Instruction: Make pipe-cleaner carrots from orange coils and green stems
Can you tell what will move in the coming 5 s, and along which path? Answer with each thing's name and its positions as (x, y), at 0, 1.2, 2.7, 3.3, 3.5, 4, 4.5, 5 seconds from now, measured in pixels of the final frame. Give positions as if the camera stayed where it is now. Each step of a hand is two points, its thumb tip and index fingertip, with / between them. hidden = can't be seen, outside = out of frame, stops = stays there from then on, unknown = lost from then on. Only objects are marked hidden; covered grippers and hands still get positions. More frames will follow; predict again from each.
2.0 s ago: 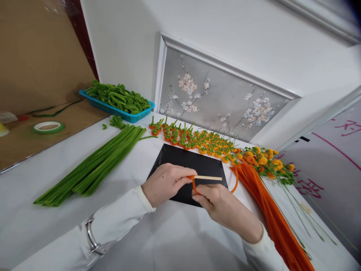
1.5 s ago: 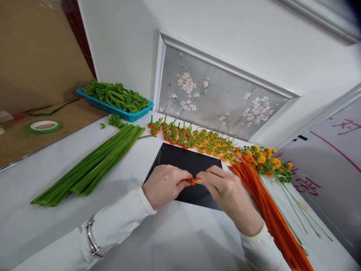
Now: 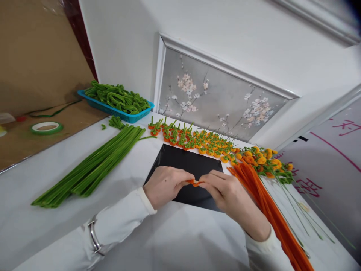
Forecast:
thin wooden stick: (196, 182) (196, 174) (199, 176) (197, 174) (197, 177) (195, 184) (204, 197) (205, 183)
orange pipe cleaner: (195, 183) (194, 183) (195, 179) (194, 179) (194, 181) (195, 184) (200, 195) (199, 183)
left hand: (190, 181)/(196, 181) (186, 175)/(194, 177) (188, 181)/(198, 188) (193, 177)/(196, 185) (192, 179)/(193, 186) (192, 184)/(194, 186) (198, 192)/(198, 197) (196, 183)/(207, 179)
right hand: (203, 182)/(198, 187) (200, 193)/(206, 205) (199, 187)/(200, 195) (203, 186)/(196, 188) (201, 185)/(198, 186) (201, 180)/(201, 184) (201, 188)/(206, 196) (202, 186)/(203, 195)

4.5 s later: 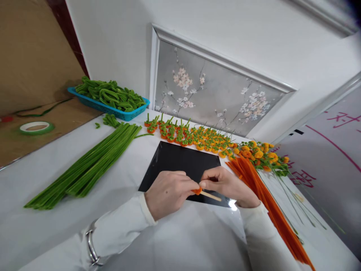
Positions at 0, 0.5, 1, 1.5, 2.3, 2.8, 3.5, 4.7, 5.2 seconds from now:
thin wooden stick: (202, 193) (203, 179) (199, 173) (197, 170) (198, 166) (199, 167) (199, 171) (194, 173) (198, 181)
orange pipe cleaner: (198, 190) (196, 179) (193, 174) (191, 173) (191, 171) (195, 169) (194, 171) (191, 174) (194, 179)
left hand: (195, 188)/(196, 193) (194, 180)/(204, 175) (190, 174)/(197, 179) (188, 171)/(195, 168) (191, 176)/(199, 166) (195, 170)/(198, 174) (193, 173)/(198, 175) (188, 173)/(194, 174) (189, 178)/(195, 182)
right hand: (198, 184)/(204, 191) (199, 182)/(201, 191) (198, 180)/(204, 195) (193, 174)/(199, 190) (196, 172)/(198, 186) (197, 175)/(195, 178) (199, 176)/(191, 176) (199, 172)/(197, 173) (199, 169)/(201, 173)

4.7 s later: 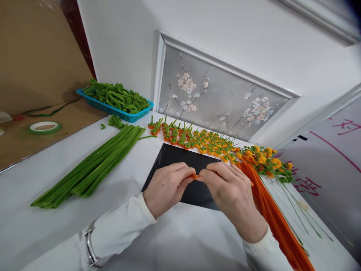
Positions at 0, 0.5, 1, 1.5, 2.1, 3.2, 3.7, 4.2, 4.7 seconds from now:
thin wooden stick: (197, 177) (202, 185) (199, 176) (197, 179) (202, 183) (196, 179) stops
left hand: (192, 176)/(197, 178) (192, 181)/(199, 185) (188, 175)/(198, 172) (189, 175)/(196, 178) (190, 178)/(198, 182) (196, 183)/(199, 179) (194, 182)/(196, 183) (194, 182)/(196, 184) (195, 187)/(199, 171)
right hand: (203, 176)/(201, 176) (203, 173)/(204, 177) (200, 187)/(205, 198) (204, 190)/(207, 201) (202, 179)/(204, 188) (204, 178)/(206, 180) (204, 179)/(207, 185) (207, 180)/(205, 181) (204, 181)/(204, 180)

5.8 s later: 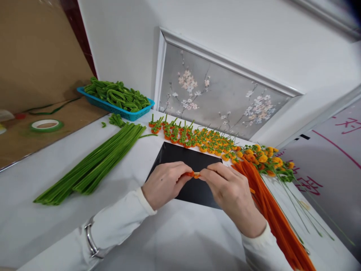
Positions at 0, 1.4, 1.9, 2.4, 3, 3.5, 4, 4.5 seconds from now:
thin wooden stick: (193, 174) (192, 176) (191, 185) (188, 178) (187, 174) (183, 178) (184, 175) (181, 176)
orange pipe cleaner: (193, 175) (192, 178) (195, 185) (190, 177) (192, 175) (195, 181) (188, 175) (191, 176)
left hand: (189, 175)/(194, 174) (189, 177)/(197, 180) (194, 184)/(199, 189) (189, 176)/(202, 174) (187, 173)/(197, 173) (191, 179)/(199, 181) (190, 177)/(198, 175) (187, 175)/(198, 175)
right hand: (206, 175)/(200, 176) (205, 182)/(201, 183) (206, 170)/(204, 175) (201, 181)/(204, 191) (203, 185)/(203, 191) (206, 171)/(202, 174) (201, 183)/(204, 193) (205, 181)/(200, 185)

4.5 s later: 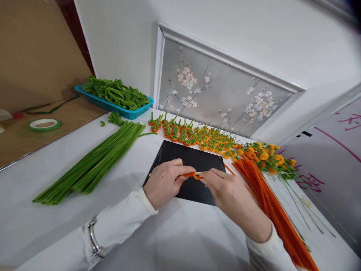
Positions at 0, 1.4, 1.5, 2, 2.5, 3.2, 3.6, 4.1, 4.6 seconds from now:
orange pipe cleaner: (191, 175) (189, 177) (188, 176) (189, 167) (191, 178) (194, 179) (191, 174) (192, 180) (191, 180)
left hand: (187, 174)/(198, 173) (194, 182)/(203, 179) (195, 179)/(201, 184) (188, 169)/(194, 167) (190, 176)/(195, 179) (193, 180)/(199, 184) (190, 175)/(201, 176) (192, 179)/(199, 182) (193, 182)/(202, 183)
right hand: (205, 179)/(201, 183) (201, 171)/(202, 186) (200, 172)/(200, 188) (202, 185)/(205, 195) (205, 179)/(198, 183) (205, 174)/(204, 184) (203, 184)/(203, 194) (204, 176)/(200, 180) (206, 174)/(207, 185)

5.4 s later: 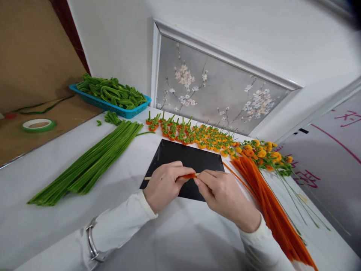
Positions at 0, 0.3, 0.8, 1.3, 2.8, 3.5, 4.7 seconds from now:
thin wooden stick: (174, 177) (176, 178) (178, 178) (176, 175) (167, 170) (176, 173) (184, 169)
orange pipe cleaner: (188, 176) (190, 179) (192, 181) (189, 174) (189, 173) (189, 173) (191, 169)
left hand: (190, 175)/(197, 177) (190, 178)/(200, 178) (191, 178)/(200, 182) (189, 174)/(199, 170) (186, 172)/(195, 163) (190, 173)/(194, 178) (183, 172)/(191, 163)
right hand: (199, 181)/(201, 190) (203, 174)/(199, 179) (198, 174)/(200, 176) (199, 170)/(198, 174) (194, 170)/(192, 175) (197, 175)/(192, 176) (203, 177)/(200, 166)

